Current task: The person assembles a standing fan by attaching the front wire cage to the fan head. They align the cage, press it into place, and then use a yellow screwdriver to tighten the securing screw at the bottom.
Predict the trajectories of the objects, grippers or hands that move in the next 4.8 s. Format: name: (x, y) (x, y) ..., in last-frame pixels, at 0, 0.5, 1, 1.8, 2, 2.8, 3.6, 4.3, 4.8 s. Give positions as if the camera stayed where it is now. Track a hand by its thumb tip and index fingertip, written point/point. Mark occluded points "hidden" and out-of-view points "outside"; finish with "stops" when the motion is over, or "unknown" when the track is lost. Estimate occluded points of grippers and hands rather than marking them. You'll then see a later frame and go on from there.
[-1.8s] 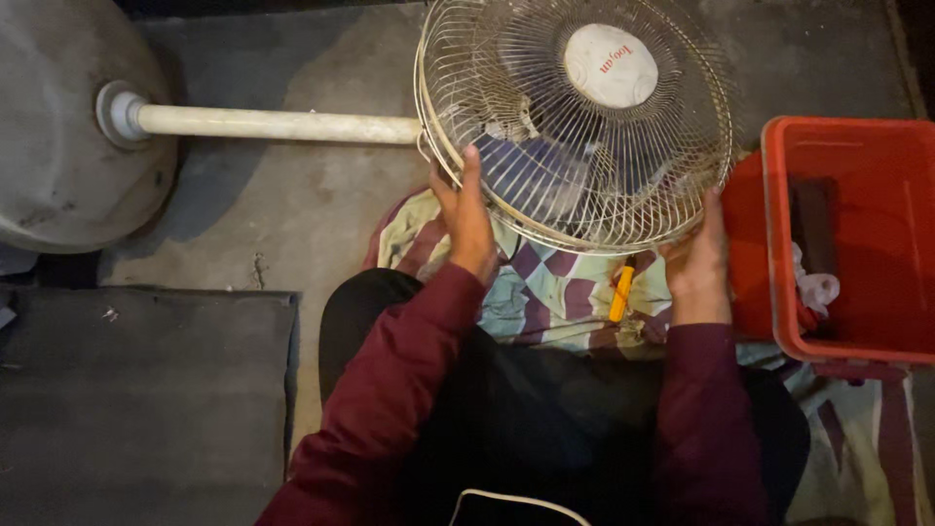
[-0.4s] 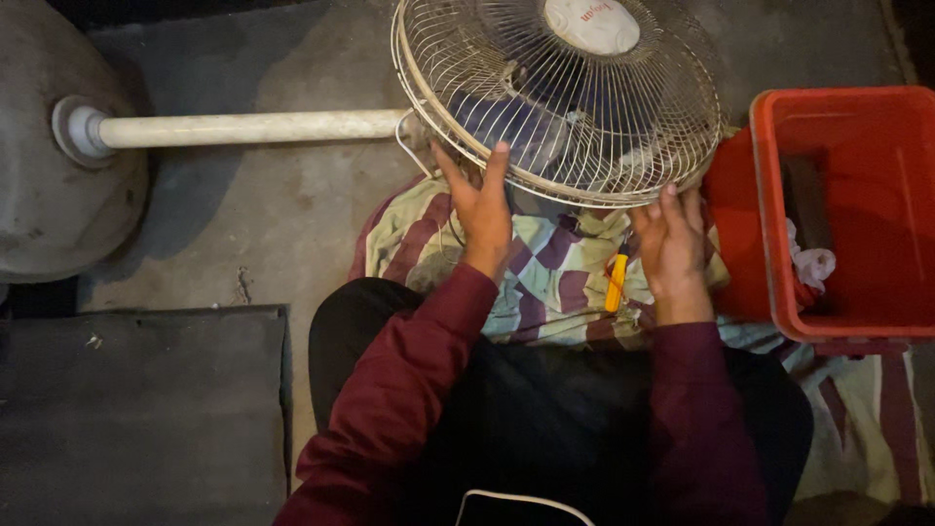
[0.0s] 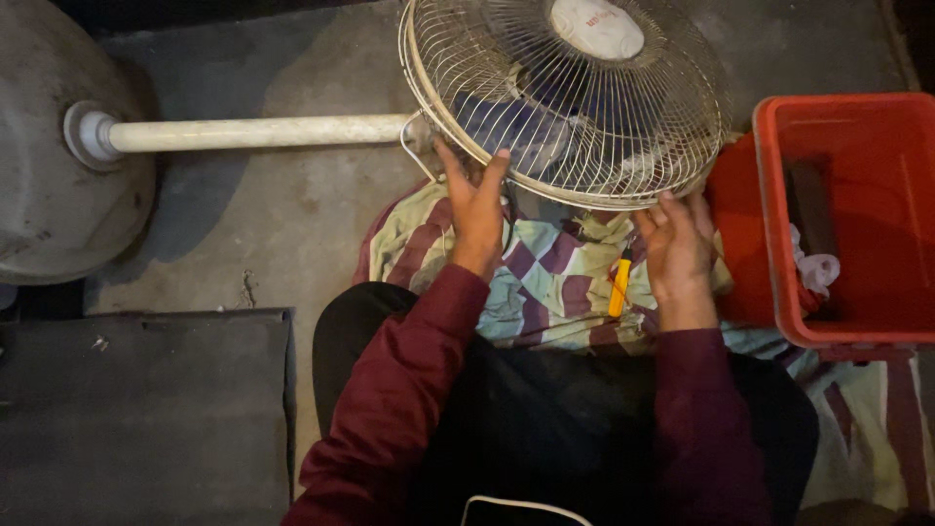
front wire fan cage: (570, 73) (573, 84) (574, 89) (577, 90) (574, 90) (573, 85) (567, 98) (565, 105) (569, 112)
cream plastic rim ring: (552, 194) (554, 199) (561, 204) (567, 207) (565, 201) (567, 194) (561, 214) (550, 225) (555, 237)
left hand: (502, 156)/(446, 136) (508, 163)/(447, 136) (529, 173)/(453, 159) (540, 189)/(461, 160) (540, 180)/(460, 155) (535, 172)/(454, 154) (510, 183)/(453, 164) (453, 163)/(431, 149) (452, 164)/(431, 148)
right hand: (667, 200)/(682, 166) (662, 202)/(696, 182) (606, 219)/(614, 209) (606, 220)/(613, 213) (606, 218)/(614, 210) (604, 216)/(623, 202) (603, 232)/(657, 195) (709, 214)/(672, 209) (675, 206)/(660, 199)

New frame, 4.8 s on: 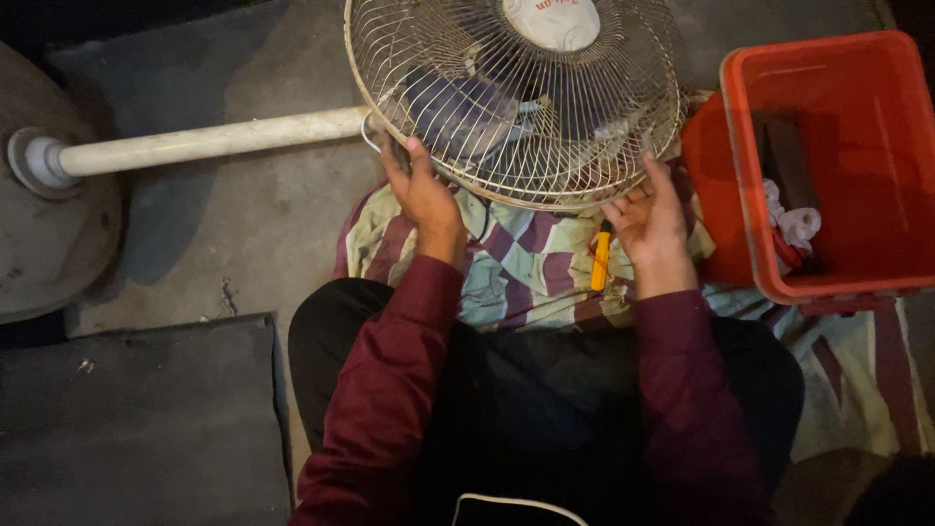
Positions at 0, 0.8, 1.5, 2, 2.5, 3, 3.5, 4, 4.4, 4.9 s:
white standing fan: (364, 121) (350, 118) (350, 108) (351, 116) (349, 118) (329, 104) (305, 116) (290, 127) (277, 123) (281, 70)
front wire fan cage: (529, 69) (525, 67) (521, 61) (520, 65) (523, 64) (512, 46) (491, 59) (482, 71) (471, 62) (477, 9)
cream plastic rim ring: (529, 205) (526, 208) (523, 203) (527, 209) (527, 209) (518, 199) (495, 218) (494, 232) (480, 225) (482, 138)
left hand: (410, 139)/(389, 124) (416, 136)/(389, 140) (438, 128)/(392, 138) (447, 146)/(401, 146) (447, 149)/(398, 153) (434, 146)/(392, 156) (436, 180)/(416, 203) (445, 198)/(437, 197) (420, 216)/(453, 218) (425, 176)/(421, 172)
right hand: (650, 158)/(637, 153) (640, 152)/(642, 159) (638, 149)/(645, 151) (640, 147)/(652, 148) (644, 147)/(660, 158) (637, 125)/(635, 140) (550, 178)/(549, 177) (646, 152)/(618, 154) (526, 188)/(517, 188) (640, 155)/(603, 161)

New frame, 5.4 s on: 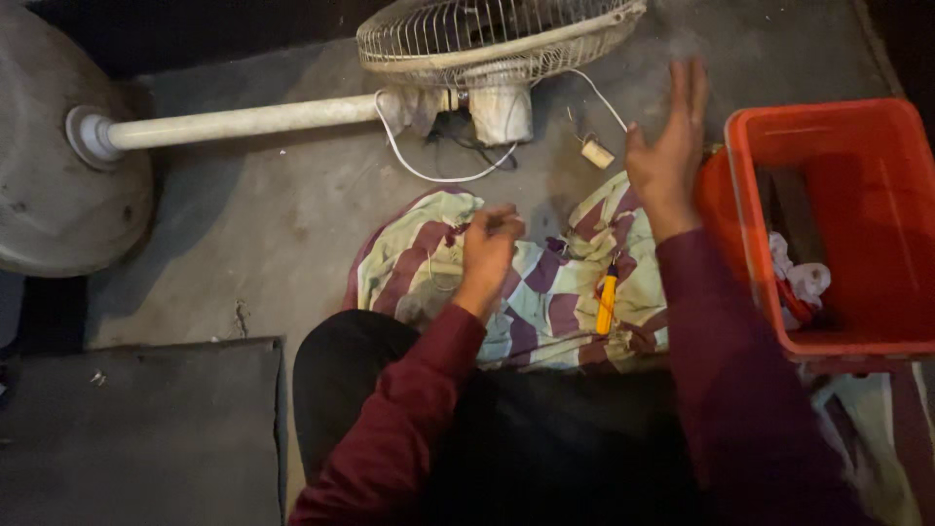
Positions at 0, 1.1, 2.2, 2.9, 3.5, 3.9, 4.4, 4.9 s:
white standing fan: (377, 107) (403, 132) (394, 175) (396, 202) stops
front wire fan cage: (497, 20) (541, 23) (544, 97) (529, 140) (528, 145) (519, 153) stops
cream plastic rim ring: (497, 54) (543, 75) (554, 222) (540, 260) (540, 260) (539, 269) (532, 264) (537, 260)
left hand: (515, 222)/(512, 204) (566, 184)/(564, 179) (533, 208)/(540, 212) (498, 252)/(509, 250) (504, 252)/(507, 250) (500, 255)/(503, 256) (527, 273)/(498, 252) (524, 268)/(482, 247)
right hand: (632, 125)/(681, 55) (590, 109)/(581, 64) (549, 231)/(550, 218) (580, 254)/(580, 258) (567, 258)/(571, 262) (599, 242)/(596, 246) (586, 251)/(597, 245) (583, 250)/(592, 250)

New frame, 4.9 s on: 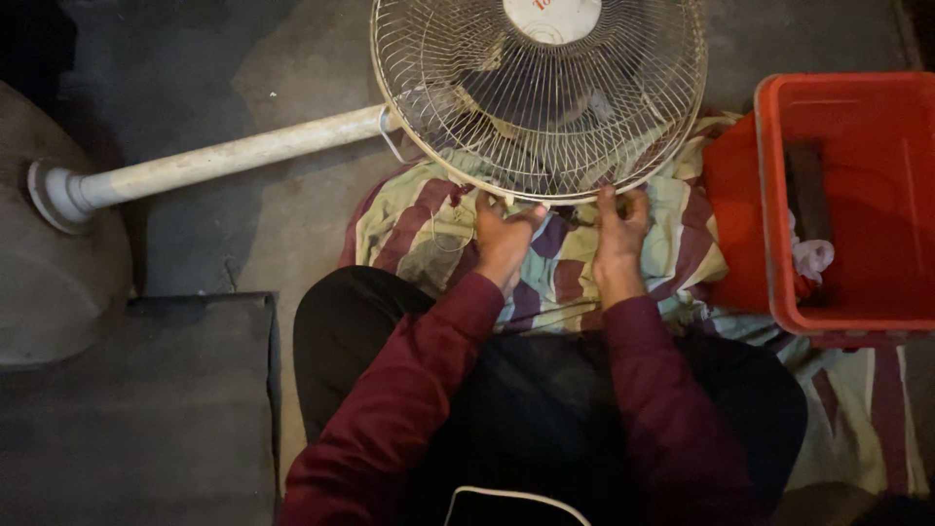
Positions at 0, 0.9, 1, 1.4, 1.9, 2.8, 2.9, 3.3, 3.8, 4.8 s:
front wire fan cage: (542, 63) (546, 75) (546, 77) (548, 78) (549, 82) (549, 85) (550, 88) (552, 87) (574, 85) (582, 66)
cream plastic rim ring: (552, 200) (552, 205) (552, 207) (554, 213) (553, 213) (558, 216) (555, 219) (552, 219) (562, 214) (565, 205)
left hand: (541, 210)/(490, 183) (522, 195)/(495, 182) (524, 197)/(493, 187) (527, 201)/(501, 192) (537, 218)/(501, 188) (546, 212)/(490, 196) (535, 211)/(495, 198) (515, 207)/(486, 200) (532, 205)/(509, 189) (469, 140)/(451, 140)
right hand: (607, 190)/(616, 190) (618, 190)/(615, 190) (619, 190)/(620, 192) (609, 197)/(649, 170) (601, 204)/(636, 177) (595, 225)/(632, 196) (594, 227)/(632, 200) (594, 225)/(634, 201) (608, 219)/(637, 196) (614, 212)/(642, 189)

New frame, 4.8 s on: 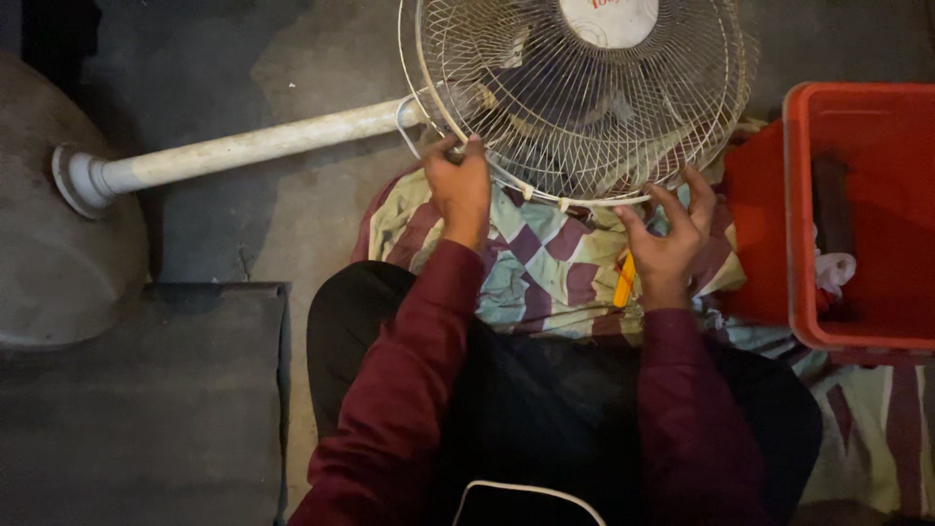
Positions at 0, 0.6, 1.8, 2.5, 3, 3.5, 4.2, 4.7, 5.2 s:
front wire fan cage: (590, 64) (575, 67) (574, 63) (576, 65) (576, 61) (569, 57) (567, 51) (571, 53) (572, 56)
cream plastic rim ring: (568, 203) (561, 205) (554, 196) (564, 191) (566, 187) (563, 185) (564, 180) (569, 185) (573, 189)
left hand: (475, 136)/(457, 135) (455, 141)/(445, 142) (470, 153)/(470, 154) (493, 160)/(478, 159) (529, 174)/(480, 161) (545, 195)/(499, 172) (546, 191)/(505, 168) (554, 194)/(510, 173) (557, 193)/(517, 179)
right hand: (618, 211)/(647, 190) (612, 211)/(642, 188) (605, 204)/(644, 186) (617, 197)/(639, 186) (621, 190)/(647, 176) (619, 187)/(651, 172) (619, 185)/(619, 189) (622, 182)/(612, 187) (626, 185)/(615, 196)

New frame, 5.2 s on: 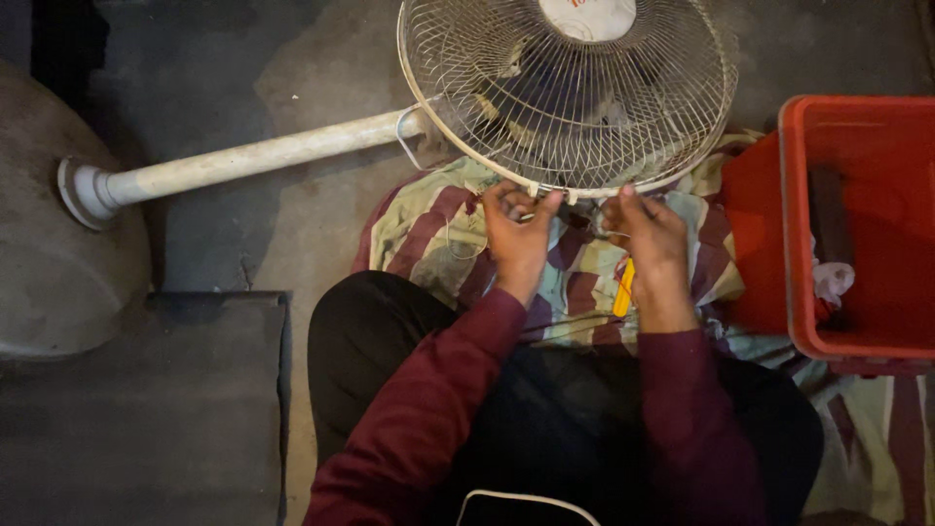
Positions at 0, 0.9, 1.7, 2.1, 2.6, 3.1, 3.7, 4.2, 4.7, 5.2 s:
cream plastic rim ring: (574, 193) (583, 185) (558, 190) (566, 194) (573, 187) (560, 206) (555, 211) (557, 214) (563, 216) (567, 212)
left hand: (558, 197)/(518, 183) (545, 186)/(535, 187) (547, 204)/(539, 201) (536, 190)/(523, 195) (541, 187)/(502, 181) (532, 194)/(496, 183) (528, 203)/(481, 180) (503, 189)/(477, 183) (504, 193)/(480, 186) (513, 190)/(479, 180)
right hand: (628, 189)/(617, 201) (645, 181)/(630, 193) (608, 191)/(618, 194) (619, 191)/(628, 197) (634, 182)/(642, 186) (622, 198)/(618, 198) (615, 209)/(620, 210) (624, 206)/(642, 200) (650, 200)/(639, 196) (660, 191)/(651, 194)

